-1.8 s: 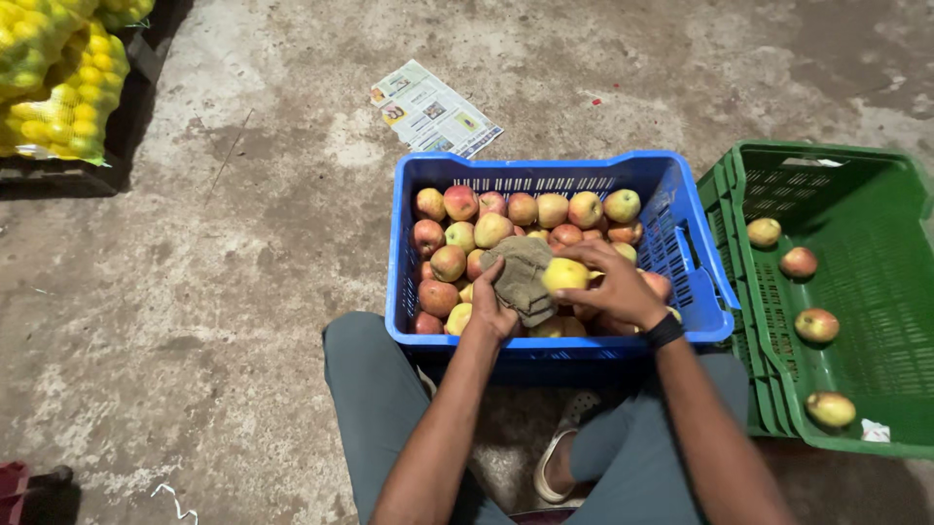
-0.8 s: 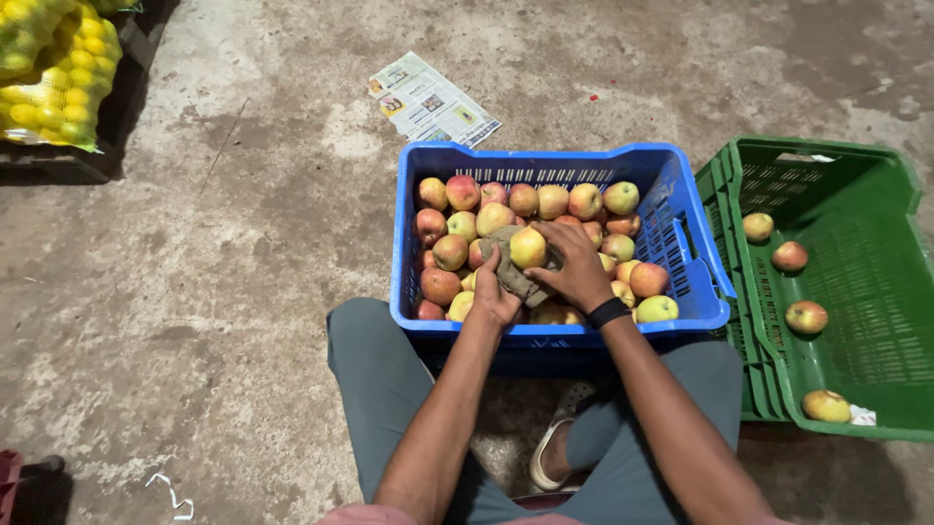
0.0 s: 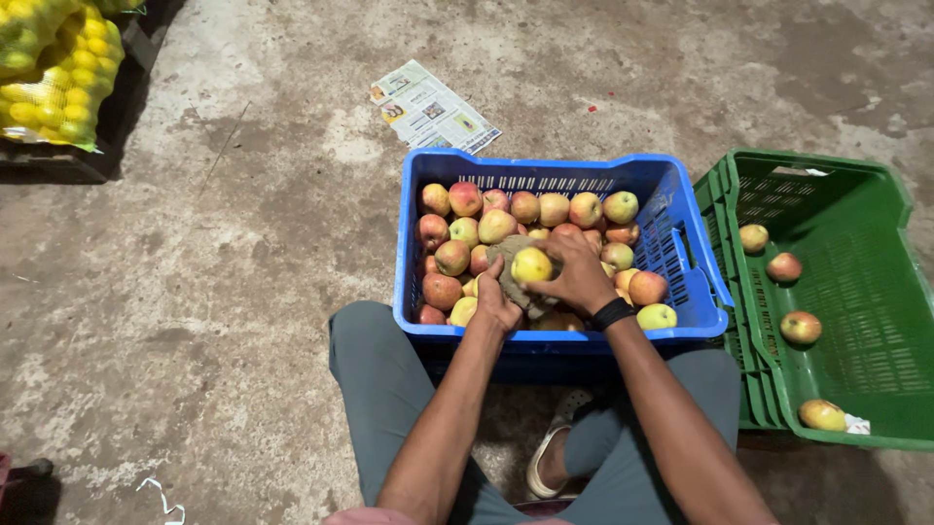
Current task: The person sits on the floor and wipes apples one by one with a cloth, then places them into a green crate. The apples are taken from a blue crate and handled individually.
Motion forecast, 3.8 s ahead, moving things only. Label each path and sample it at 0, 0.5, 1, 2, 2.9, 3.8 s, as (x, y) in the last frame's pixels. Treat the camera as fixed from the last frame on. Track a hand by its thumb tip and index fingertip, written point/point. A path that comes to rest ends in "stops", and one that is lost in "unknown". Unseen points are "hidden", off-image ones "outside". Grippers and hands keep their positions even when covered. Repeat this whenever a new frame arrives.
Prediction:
grey-brown cloth: (515, 277) (520, 279) (514, 260) (518, 270) (514, 254) (512, 263)
yellow apple: (531, 267) (537, 258) (527, 292) (541, 247) (533, 276) (539, 261)
right hand: (526, 288)/(531, 245) (534, 277)/(535, 238) (528, 308)/(519, 275) (534, 269)/(550, 229) (525, 297)/(526, 257) (534, 283)/(552, 238)

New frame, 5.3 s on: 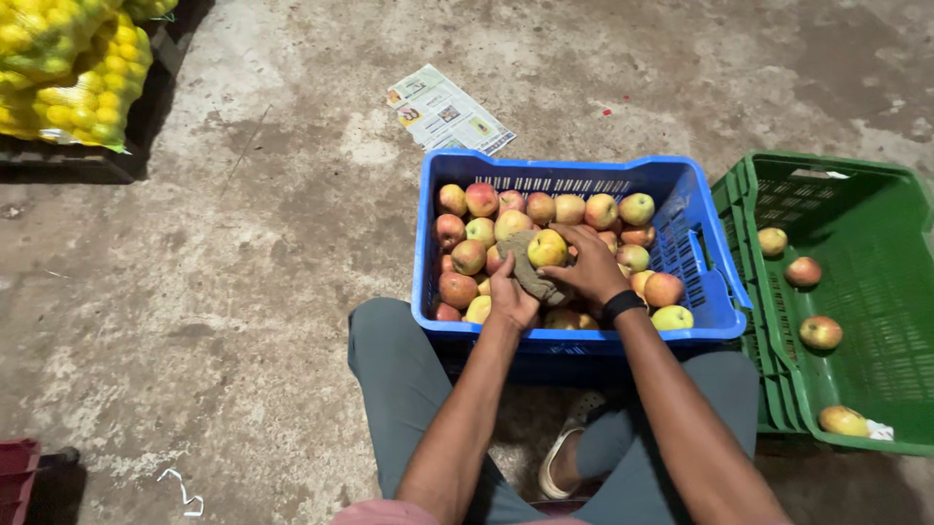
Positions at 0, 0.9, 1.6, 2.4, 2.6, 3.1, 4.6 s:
grey-brown cloth: (528, 271) (529, 253) (535, 251) (520, 261) (526, 256) (524, 263) (517, 250)
yellow apple: (547, 249) (544, 273) (545, 282) (541, 262) (543, 271) (546, 264) (535, 269)
right hand: (538, 271)/(549, 224) (549, 286)/(543, 255) (550, 283)/(543, 269) (529, 283)/(543, 237) (542, 291)/(541, 250) (535, 287)/(546, 238) (532, 295)/(528, 252)

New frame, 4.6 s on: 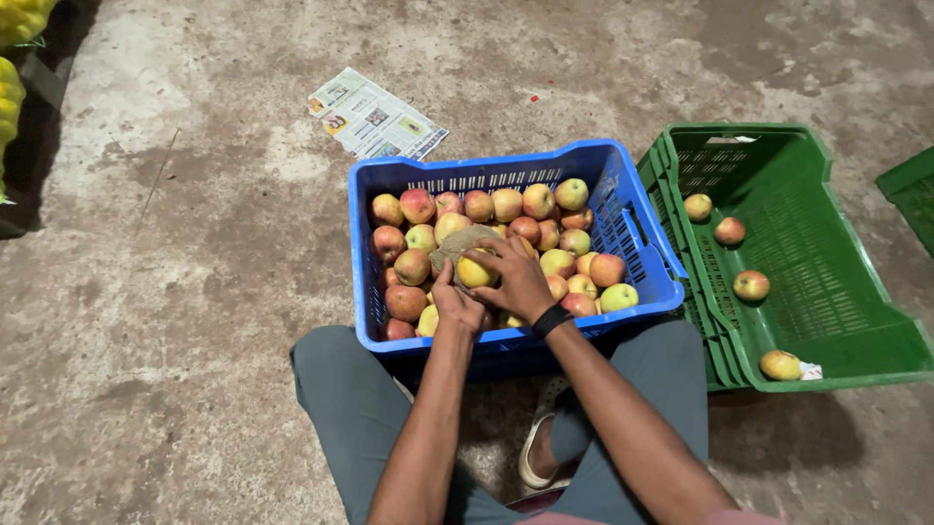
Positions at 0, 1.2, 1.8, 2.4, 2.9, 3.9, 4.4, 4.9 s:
grey-brown cloth: (458, 251) (465, 262) (463, 253) (462, 259) (465, 272) (464, 259) stops
yellow apple: (477, 268) (505, 256) (490, 280) (480, 273) (489, 251) (482, 283) (481, 275) (488, 273)
right hand: (476, 295)/(465, 253) (487, 250)/(501, 226) (485, 306)/(481, 258) (484, 287)/(488, 237) (486, 276)/(495, 233) (470, 307)/(485, 261) (474, 302)/(489, 259) (484, 299)/(488, 252)

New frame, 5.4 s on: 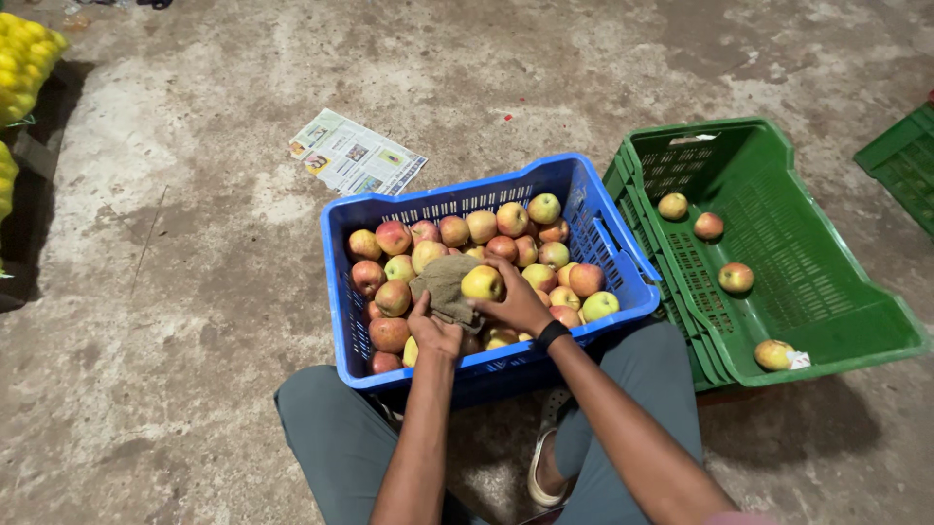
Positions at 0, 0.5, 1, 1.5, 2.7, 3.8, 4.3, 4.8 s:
yellow apple: (482, 284) (474, 289) (469, 284) (463, 300) (472, 288) (473, 289) (479, 286) (471, 299)
left hand: (425, 291)/(440, 277) (438, 287)/(452, 276) (442, 290)/(459, 279) (443, 292)/(463, 283) stops
right hand: (468, 305)/(479, 262) (469, 316)/(477, 267) (471, 317)/(476, 268) (469, 332)/(469, 282) (478, 317)/(465, 276) (465, 318)/(464, 276) (471, 314)/(485, 270) (467, 329)/(464, 287)

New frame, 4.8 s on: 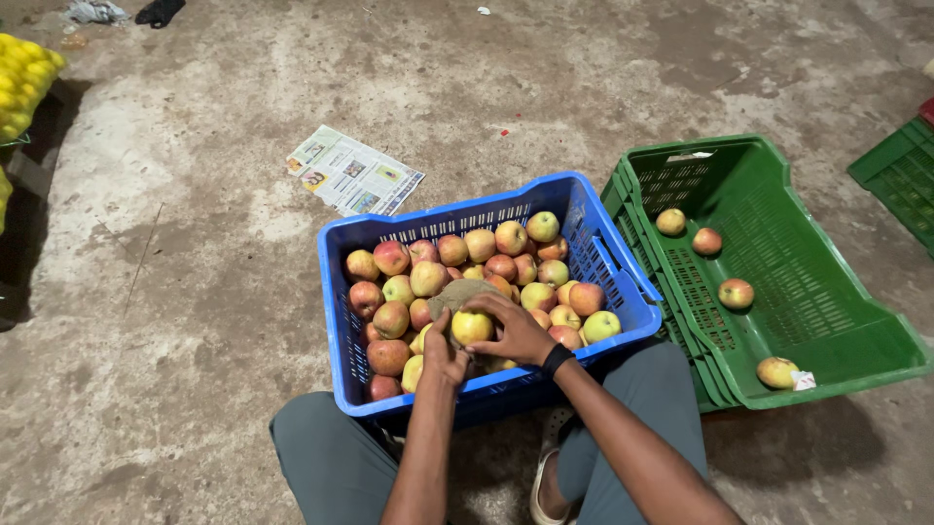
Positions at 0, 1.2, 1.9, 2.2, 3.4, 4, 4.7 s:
grey-brown cloth: (460, 302) (471, 320) (471, 319) (471, 321) (470, 319) (461, 306) (466, 307)
yellow apple: (473, 325) (721, 271) (696, 282) (687, 285) stops
red-orange apple: (587, 299) (587, 299) (587, 299) (587, 299) (522, 302) (471, 313) (471, 319)
right hand: (468, 349)/(464, 307) (731, 274)/(695, 252) (731, 290)/(738, 290) (633, 273)/(632, 265) (531, 306)/(526, 281) (474, 337)/(484, 289) (481, 348)/(479, 299)

